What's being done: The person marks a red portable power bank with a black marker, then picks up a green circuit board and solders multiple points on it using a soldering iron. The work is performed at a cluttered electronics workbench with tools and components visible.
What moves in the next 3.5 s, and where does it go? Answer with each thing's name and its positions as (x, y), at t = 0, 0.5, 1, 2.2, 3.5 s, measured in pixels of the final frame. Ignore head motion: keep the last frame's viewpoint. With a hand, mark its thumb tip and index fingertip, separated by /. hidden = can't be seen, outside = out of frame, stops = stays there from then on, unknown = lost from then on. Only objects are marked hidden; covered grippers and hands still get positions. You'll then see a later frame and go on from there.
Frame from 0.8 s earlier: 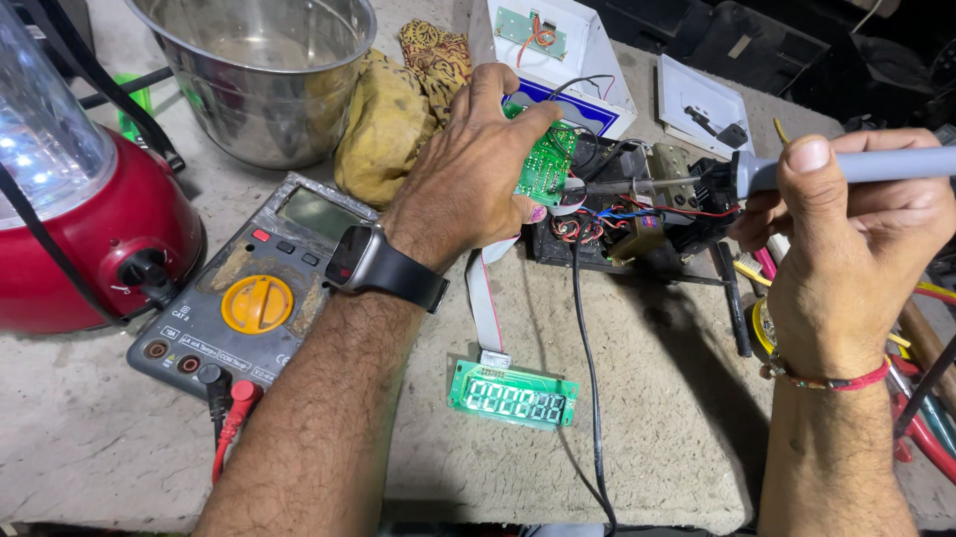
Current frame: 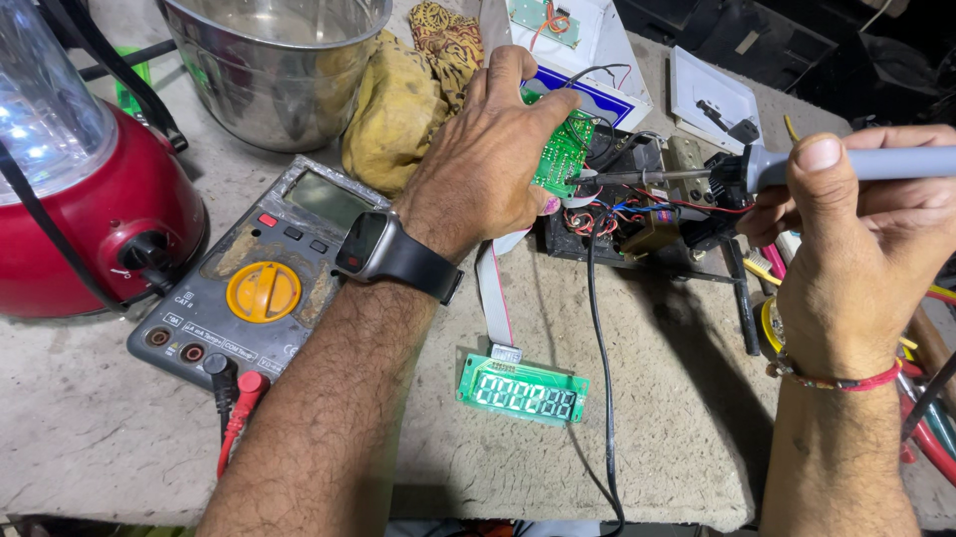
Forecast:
gray-handled soldering iron: (775, 170) (783, 172) (787, 172) (772, 170) (904, 467)
left hand: (543, 209)/(575, 91) (544, 210)/(575, 94) (544, 212)/(572, 94) (546, 201)/(566, 98) (546, 213)/(594, 96)
right hand: (812, 155)/(823, 176) (822, 165)/(836, 177) (822, 158)/(830, 181) (822, 202)/(798, 209) outside/(945, 510)

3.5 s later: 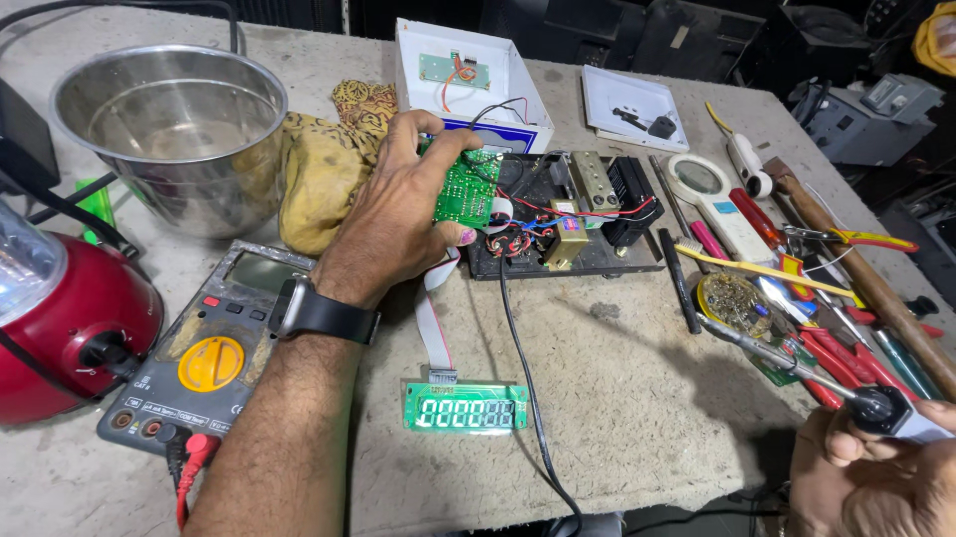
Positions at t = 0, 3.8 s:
gray-handled soldering iron: (905, 418) (781, 499)
right hand: (948, 454)/(906, 451) outside

